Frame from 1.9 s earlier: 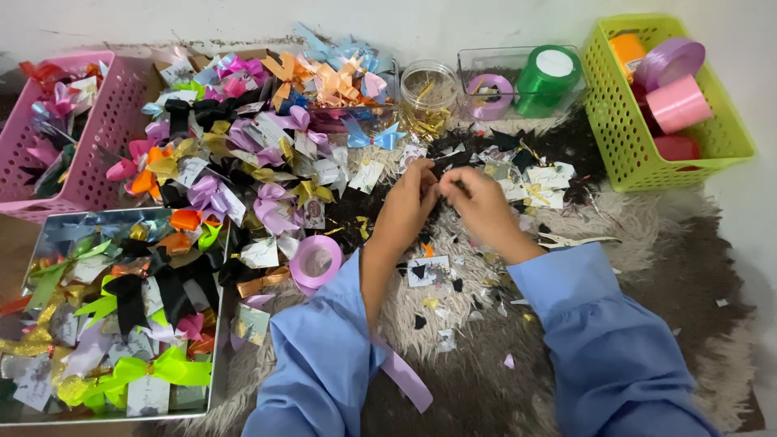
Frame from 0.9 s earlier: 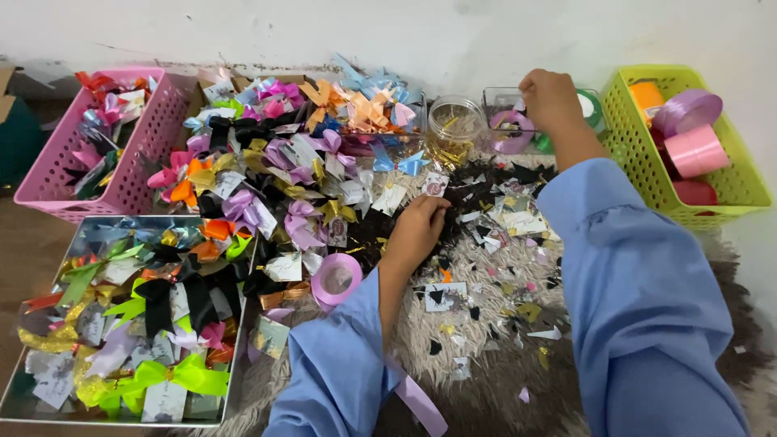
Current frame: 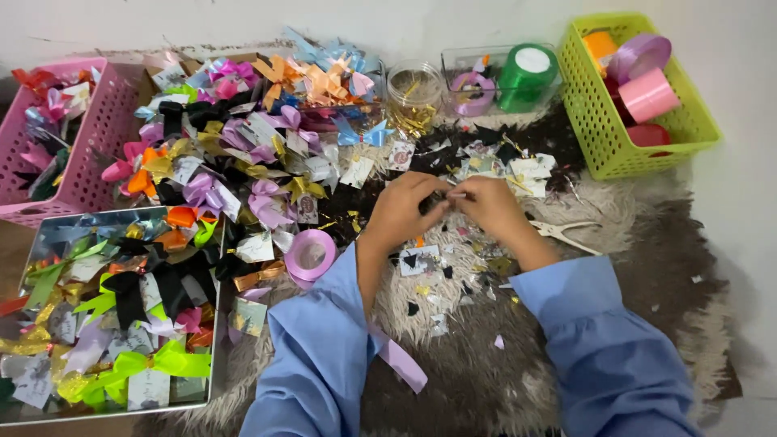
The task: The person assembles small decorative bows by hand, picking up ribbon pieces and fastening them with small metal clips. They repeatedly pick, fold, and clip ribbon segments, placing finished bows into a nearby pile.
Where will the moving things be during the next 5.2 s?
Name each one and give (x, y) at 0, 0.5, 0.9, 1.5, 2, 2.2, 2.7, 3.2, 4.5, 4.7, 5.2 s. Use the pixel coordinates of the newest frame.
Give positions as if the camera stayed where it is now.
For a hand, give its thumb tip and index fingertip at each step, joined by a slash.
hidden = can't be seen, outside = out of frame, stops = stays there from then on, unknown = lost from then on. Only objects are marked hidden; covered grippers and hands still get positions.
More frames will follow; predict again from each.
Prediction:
small white paper tag: hidden hidden hidden hidden (443, 184) (451, 185) (456, 190) (386, 141) stops
left hand: (444, 203)/(450, 186) (448, 195)/(438, 168) (436, 185)/(434, 171) (422, 181)/(424, 169) (431, 193)/(433, 187) (419, 180)/(429, 173) (442, 189)/(439, 177) (413, 170)/(406, 160) (431, 199)/(435, 203) (439, 230)/(431, 223) (420, 247)/(415, 236)
right hand: (451, 204)/(449, 196) (455, 184)/(449, 171) (447, 189)/(441, 170) (477, 181)/(475, 171) (446, 198)/(443, 196) (463, 176)/(461, 170) (460, 175)/(465, 166) (446, 213)/(439, 201) (439, 235)/(435, 235) (442, 218)/(438, 216) (451, 252)/(445, 245)

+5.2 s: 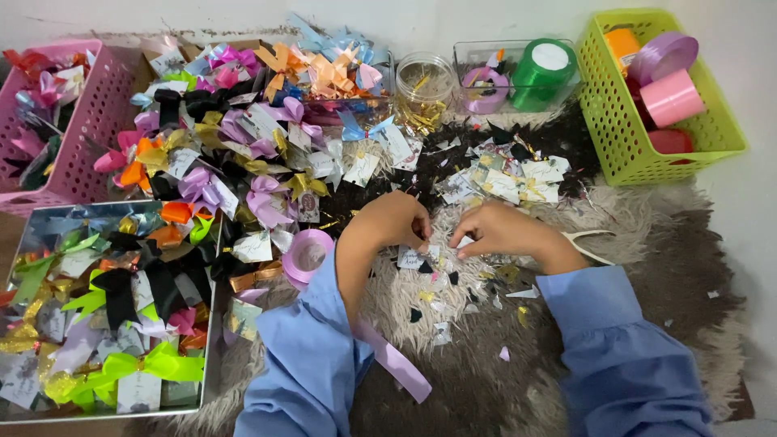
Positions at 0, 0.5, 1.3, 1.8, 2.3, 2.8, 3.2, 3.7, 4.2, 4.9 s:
left hand: (425, 250)/(420, 239) (434, 211)/(431, 213) (443, 202)/(445, 197) (441, 199)/(443, 195) (439, 196)/(441, 191) (433, 197)/(435, 179) (437, 196)/(442, 177) (442, 225)/(444, 215) (437, 198)/(438, 194) (436, 193)/(437, 193)
right hand: (458, 257)/(452, 250) (466, 196)/(462, 188) (486, 251)/(484, 243) (511, 166)/(510, 159) (490, 49)/(490, 53) (456, 148)/(445, 135) (453, 195)/(452, 188) (470, 221)/(468, 218) (458, 224)/(454, 215) (459, 205)/(455, 200)

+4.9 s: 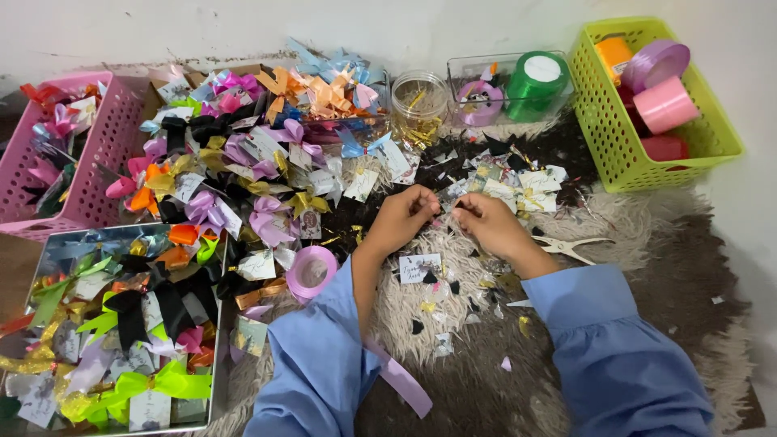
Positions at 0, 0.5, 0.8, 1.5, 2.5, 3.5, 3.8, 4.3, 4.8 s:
grey-green printed tag: hidden (454, 195) (458, 195) (455, 194) (498, 176) (505, 169) stops
left hand: (436, 206)/(436, 205) (423, 189)/(426, 190) (427, 196)/(438, 197) (437, 219)/(437, 202) (432, 200)/(429, 198) (418, 194)/(412, 188) (420, 224)/(418, 203) (410, 203)/(412, 196) (407, 188)/(404, 184)
right hand: (459, 216)/(455, 211) (470, 190)/(469, 193) (488, 184)/(489, 174) (471, 204)/(470, 197) (524, 155)/(521, 159) (442, 224)/(437, 227) (458, 203)/(456, 203) (465, 189)/(463, 191) (440, 226)/(440, 229)

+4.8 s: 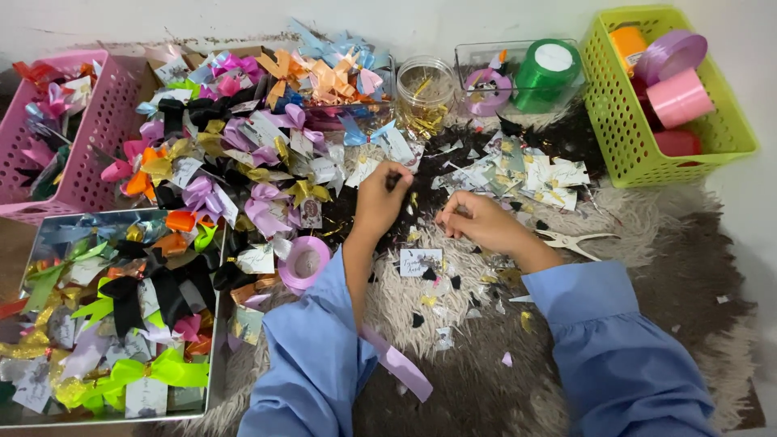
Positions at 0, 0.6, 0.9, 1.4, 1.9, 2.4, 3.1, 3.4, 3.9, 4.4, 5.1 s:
left hand: (410, 178)/(408, 174) (416, 207)/(419, 199) (415, 195)/(415, 187) (404, 167)/(409, 159) (440, 189)/(460, 167) (417, 185)/(426, 161) (435, 204)/(439, 184) (438, 210)/(442, 192) stops
right hand: (444, 218)/(443, 221) (452, 212)/(449, 213) (453, 212)/(450, 212) (457, 199)/(453, 199) (470, 180)/(448, 182) (528, 93)/(522, 90) (532, 100)/(535, 93) (516, 229)/(514, 195) (528, 200)/(527, 195) (544, 190)/(533, 185) (547, 177)/(547, 173)

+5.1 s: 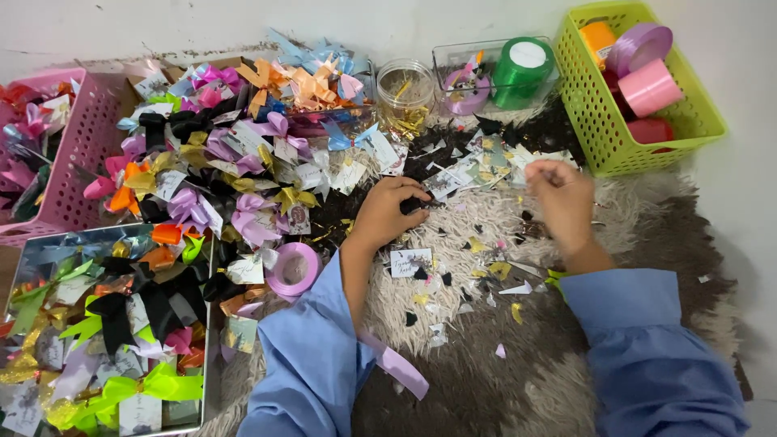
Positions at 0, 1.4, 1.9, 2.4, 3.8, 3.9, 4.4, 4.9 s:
left hand: (425, 213)/(427, 199) (475, 257)/(483, 247) (477, 274)/(478, 271) (434, 204)/(434, 197) (405, 172)/(409, 172) (406, 173)/(411, 174) (370, 162)/(409, 163) (358, 160)/(400, 154)
right hand: (528, 172)/(527, 168) (488, 205)/(488, 202) (496, 196)/(501, 191) (493, 200)/(497, 195) (407, 161)/(406, 139) (401, 191)/(396, 172) (397, 194)/(392, 189) (434, 125)/(432, 123)

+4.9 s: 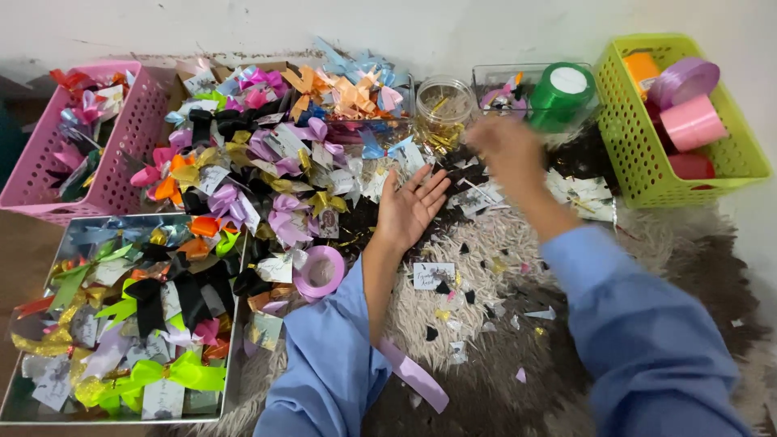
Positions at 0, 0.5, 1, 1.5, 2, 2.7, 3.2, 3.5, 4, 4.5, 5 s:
left hand: (390, 169)/(431, 166) (405, 173)/(414, 163) (445, 212)/(443, 197) (444, 202)/(443, 198) (429, 193)/(430, 186) (428, 177)/(428, 171) (434, 209)/(441, 202) (432, 206)/(440, 198) (436, 202)/(439, 197) (429, 191)/(432, 186) (427, 190)/(429, 185)
right hand: (471, 141)/(470, 139) (487, 99)/(490, 100) (467, 219)/(463, 210) (484, 192)/(482, 195) (482, 197)/(480, 195) (474, 202)/(476, 198) (466, 173)/(462, 155) (456, 179)/(454, 175) (466, 113)/(465, 109) (454, 171)/(460, 158) (497, 142)/(496, 142)

